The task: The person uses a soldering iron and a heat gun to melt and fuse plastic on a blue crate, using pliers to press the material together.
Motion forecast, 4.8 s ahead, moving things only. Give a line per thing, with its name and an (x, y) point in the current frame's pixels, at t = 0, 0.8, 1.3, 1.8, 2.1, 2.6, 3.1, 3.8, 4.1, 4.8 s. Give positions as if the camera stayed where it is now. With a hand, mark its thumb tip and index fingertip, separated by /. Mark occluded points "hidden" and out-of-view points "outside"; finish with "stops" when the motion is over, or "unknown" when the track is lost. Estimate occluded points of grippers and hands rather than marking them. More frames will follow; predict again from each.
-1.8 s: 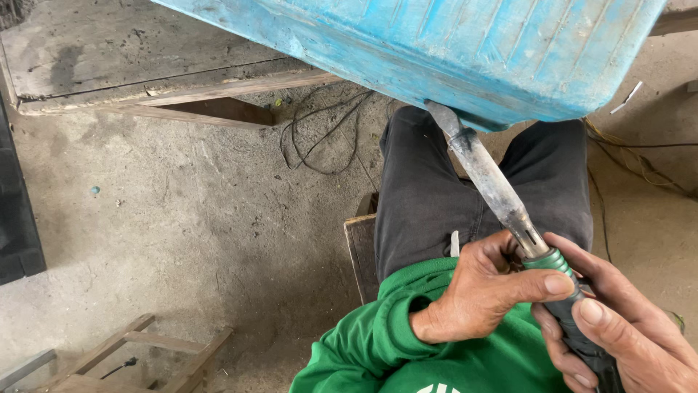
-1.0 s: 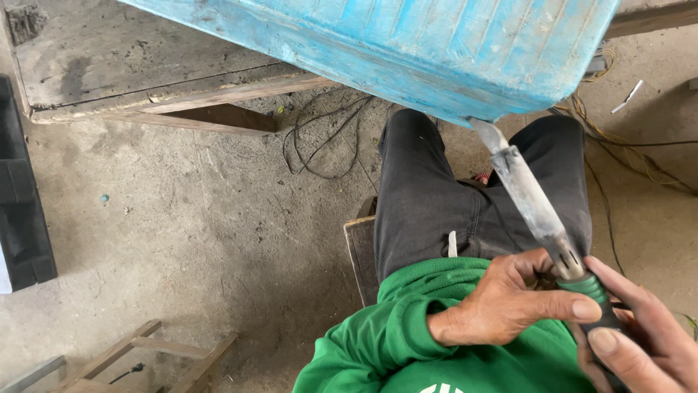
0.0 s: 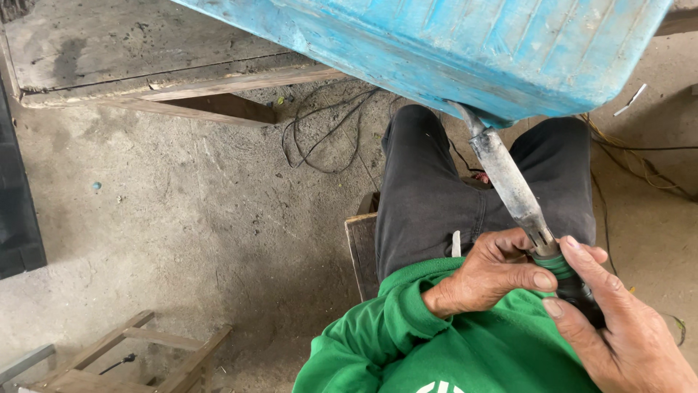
green-handled soldering iron: (537, 227) (487, 208) (614, 209) (690, 140) outside outside outside outside outside outside
blue plastic pallet crate: (480, 46) (480, 46) (480, 46) (480, 46) (480, 46) outside outside outside outside outside
left hand: (544, 278)/(549, 263) (503, 252)/(509, 232) (574, 140)/(496, 96) outside outside outside outside outside outside outside
right hand: (556, 309)/(574, 248) (521, 285)/(521, 222) (599, 282)/(597, 238) (658, 218)/(659, 173) outside outside outside outside outside outside

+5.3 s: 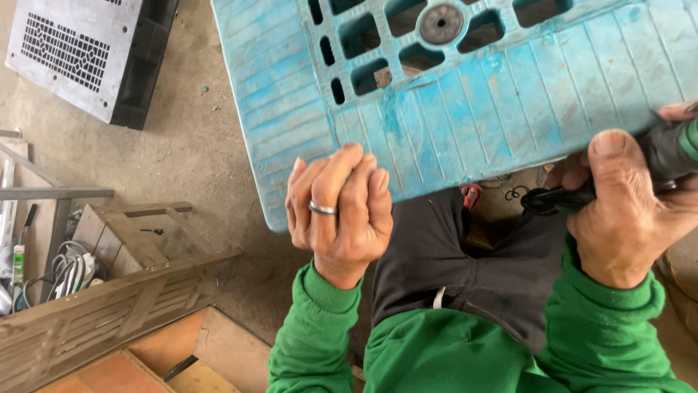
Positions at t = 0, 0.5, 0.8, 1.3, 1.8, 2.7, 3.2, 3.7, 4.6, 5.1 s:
green-handled soldering iron: (674, 151) (682, 224) (545, 298) (476, 292) (470, 287) (459, 303) (451, 302) (447, 302) (443, 295) (450, 293)
blue plastic pallet crate: (436, 82) (452, 160) (452, 160) (437, 95) (426, 101) (416, 143) stops
left hand: (380, 166)/(367, 155) (309, 233)/(315, 211) (233, 232)/(237, 190) (261, 121)/(274, 112) (274, 133)/(282, 127) (481, 359)/(509, 321) (470, 350)/(493, 325) (464, 351)/(496, 328) (450, 346)/(481, 342) (465, 338)/(486, 319)
right hand: (600, 147)/(634, 130) (609, 234)/(643, 208) (515, 330)/(528, 304) (499, 351)/(498, 302) (495, 342)/(495, 300) (486, 361)/(491, 319) (479, 358)/(482, 317) (472, 364)/(476, 314) (465, 358)/(475, 310) (473, 353)/(481, 309)

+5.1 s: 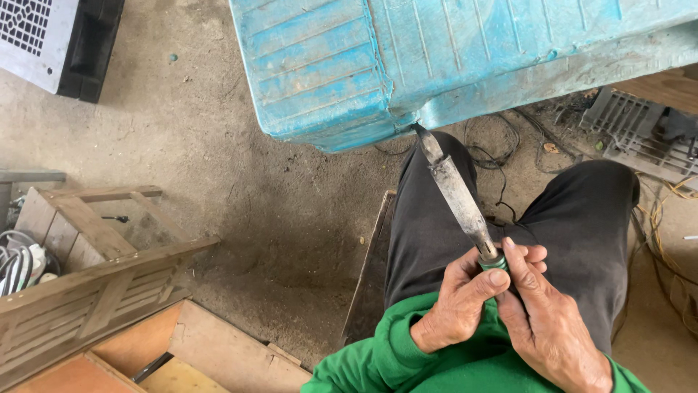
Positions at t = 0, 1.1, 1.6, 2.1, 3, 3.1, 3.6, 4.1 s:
green-handled soldering iron: (478, 229) (515, 215) (511, 216) (509, 217) (475, 226) (475, 224) (471, 224) (457, 219)
left hand: (503, 269)/(523, 249) (563, 251)/(572, 245) (550, 251)/(567, 239) (543, 252)/(560, 231) (504, 260)/(520, 239) (503, 259)/(519, 238) (493, 255)/(508, 237) (473, 250)/(482, 234)
right hand: (504, 295)/(514, 243) (554, 267)/(538, 224) (550, 271)/(535, 221) (544, 272)/(535, 221) (497, 283)/(509, 241) (496, 283)/(508, 240) (490, 279)/(502, 231) (471, 270)/(486, 225)

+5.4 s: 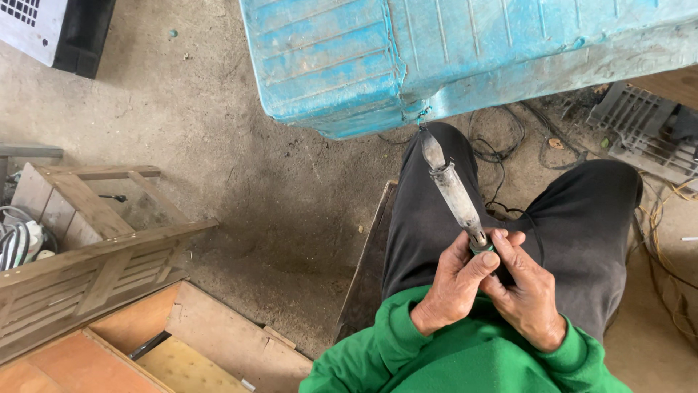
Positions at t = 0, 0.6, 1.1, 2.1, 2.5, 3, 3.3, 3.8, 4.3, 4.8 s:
green-handled soldering iron: (469, 222) (470, 223) (467, 217) (468, 218) (570, 222) outside outside outside outside outside
left hand: (492, 254)/(505, 235) (492, 254)/(505, 236) (490, 243)/(503, 227) (493, 244)/(503, 226) (615, 268)/(609, 234) outside outside outside outside outside
right hand: (480, 271)/(498, 233) (480, 270)/(498, 233) (482, 261)/(497, 220) (486, 264)/(498, 221) (539, 283)/(559, 241) (691, 324)/outside outside outside outside outside

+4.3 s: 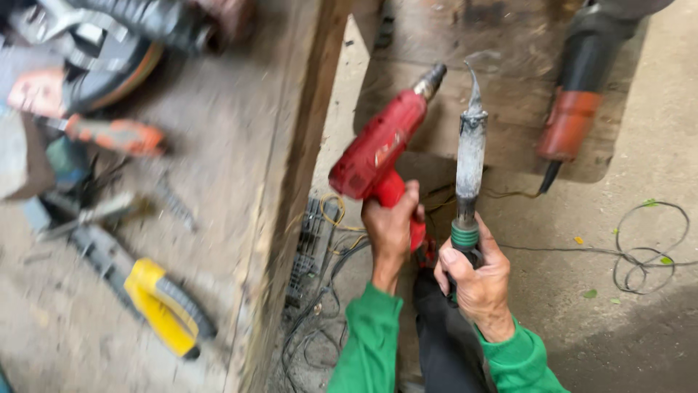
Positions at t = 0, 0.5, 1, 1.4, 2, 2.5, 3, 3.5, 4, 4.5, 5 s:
green-handled soldering iron: (468, 196) outside outside outside outside outside outside outside outside outside outside
red heat gun: (382, 147) outside outside outside outside outside outside outside outside outside outside
left hand: (413, 191)/(408, 187) outside outside outside outside outside outside outside outside outside outside
right hand: (446, 252)/(463, 207) outside outside outside outside outside outside outside outside outside outside

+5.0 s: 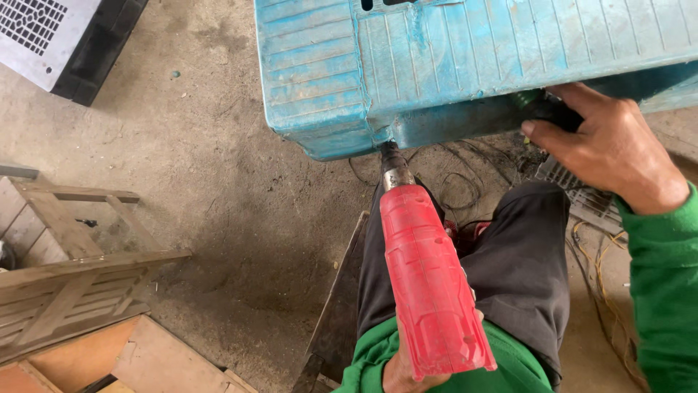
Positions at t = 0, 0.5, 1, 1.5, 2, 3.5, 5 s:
green-handled soldering iron: (534, 102) (539, 88) (525, 87) (523, 93) (522, 91) (525, 91) (491, 215)
red heat gun: (428, 271) (434, 258) (437, 255) (460, 264) (446, 263) (444, 258) (462, 266)
left hand: (423, 286)/(462, 274) (419, 279)/(462, 270) (441, 286)/(467, 274) (454, 282)/(484, 278) (444, 277)/(473, 276) (443, 274)/(470, 273) (507, 309)/(483, 270)
right hand: (530, 133)/(540, 102) (524, 106)/(537, 73) (519, 106)/(533, 75) (519, 112)/(537, 90) (517, 111)/(532, 85) (518, 111)/(536, 83) (494, 264)/(494, 235)

